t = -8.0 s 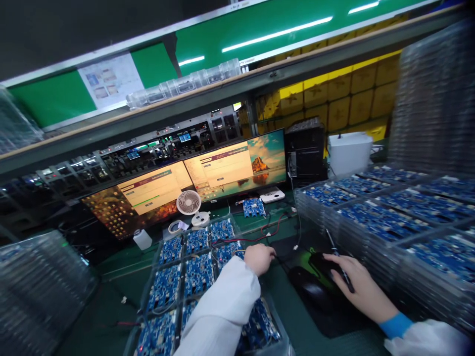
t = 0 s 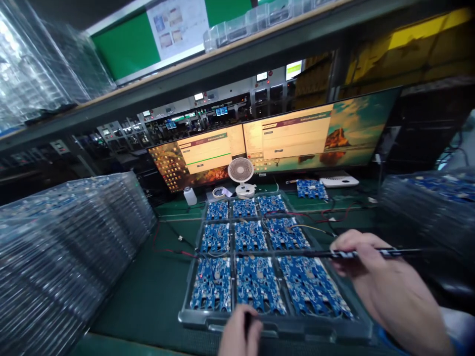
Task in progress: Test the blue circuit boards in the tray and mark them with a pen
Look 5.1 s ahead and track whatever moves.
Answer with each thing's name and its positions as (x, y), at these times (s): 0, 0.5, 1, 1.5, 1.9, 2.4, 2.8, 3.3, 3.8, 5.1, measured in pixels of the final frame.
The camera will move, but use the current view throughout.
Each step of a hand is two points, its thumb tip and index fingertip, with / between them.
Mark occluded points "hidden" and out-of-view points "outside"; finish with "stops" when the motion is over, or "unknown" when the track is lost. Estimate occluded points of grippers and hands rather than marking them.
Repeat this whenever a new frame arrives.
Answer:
black marker pen: (364, 253) (234, 262) (228, 265) (236, 260) (248, 269) (288, 310) (347, 263) (337, 263) (338, 263) (312, 264)
black pen cap: (247, 321) (217, 308) (218, 307) (208, 293) (224, 294) (259, 324) hidden hidden hidden hidden
clear tray of blue circuit boards: (252, 245) (252, 245) (252, 245) (252, 245) (252, 245) (252, 245) (252, 245) (251, 244) (250, 243) (232, 245)
red and black test cable: (182, 253) (182, 253) (182, 253) (182, 253) (182, 253) (182, 253) (184, 251) (186, 249) (196, 254) (211, 254)
left hand: (254, 318)/(257, 318) (220, 303)/(223, 297) (217, 303)/(222, 295) (211, 292)/(218, 295) (229, 294)/(232, 294) (273, 341)/(273, 319) (198, 259)/(199, 253) (195, 256)/(196, 253) (209, 273)/(209, 273) (236, 276)/(237, 285)
right hand: (351, 244)/(342, 255) (224, 264)/(225, 268) (220, 266)/(222, 271) (227, 260)/(230, 265) (236, 272)/(240, 276) (277, 318)/(274, 321) (336, 261)/(327, 255) (327, 268)/(328, 263) (327, 269)/(331, 264) (301, 272)/(306, 267)

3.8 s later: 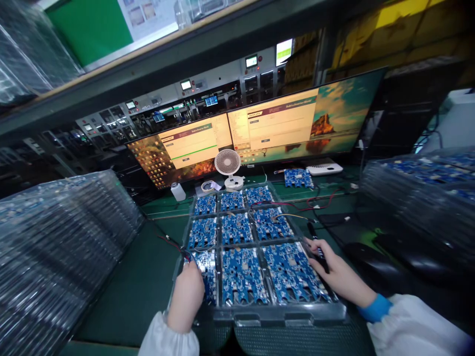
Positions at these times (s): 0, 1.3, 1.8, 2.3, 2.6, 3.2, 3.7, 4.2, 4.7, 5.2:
black marker pen: (319, 250) (296, 253) (296, 253) (296, 252) (296, 252) (296, 252) (295, 252) (324, 250) (424, 249) (447, 253)
clear tray of blue circuit boards: (237, 236) (220, 239) stops
red and black test cable: (182, 251) (196, 251) (196, 251) (192, 252) (189, 246) (188, 243) (188, 242) (186, 244) (185, 240) (185, 248)
left hand: (196, 269)/(197, 269) (222, 270)/(223, 279) (224, 273)/(225, 281) (200, 262)/(204, 255) (200, 255)/(201, 249) (202, 253)/(204, 248) (202, 256)/(204, 247) (198, 251)/(195, 254) (195, 244)/(197, 244) (251, 223)/(251, 216)
right hand: (309, 257)/(313, 251) (285, 261)/(290, 256) (285, 261)/(290, 256) (285, 261)/(290, 255) (285, 262)/(290, 255) (285, 262)/(290, 256) (285, 261)/(290, 256) (308, 257)/(310, 250) (406, 251)/(398, 242) (423, 252)/(417, 243)

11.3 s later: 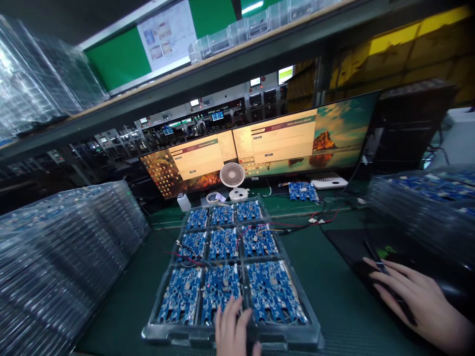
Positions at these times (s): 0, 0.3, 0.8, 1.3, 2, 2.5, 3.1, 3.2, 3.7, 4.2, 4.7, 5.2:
left hand: (249, 332)/(249, 310) (212, 292)/(216, 284) (224, 286)/(226, 287) (221, 282)/(223, 294) (223, 287)/(225, 298) (224, 295)/(221, 278) (214, 295)/(211, 278) (214, 295)/(212, 279) (210, 298)/(213, 289) (210, 297)/(213, 292) (209, 297)/(214, 292) (209, 301)/(214, 297)

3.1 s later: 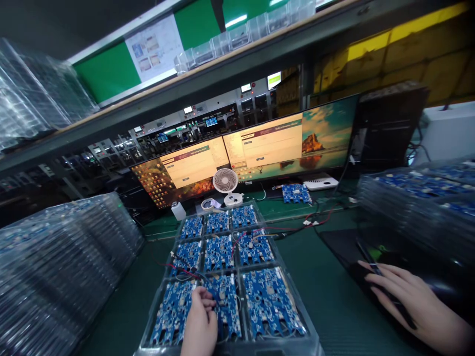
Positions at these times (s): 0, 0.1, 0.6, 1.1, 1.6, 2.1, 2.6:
left hand: (209, 310)/(206, 291) (209, 310)/(207, 293) (205, 313)/(209, 303) (205, 312)/(208, 307) (205, 312)/(209, 307) (205, 317)/(209, 312) (208, 315)/(209, 312)

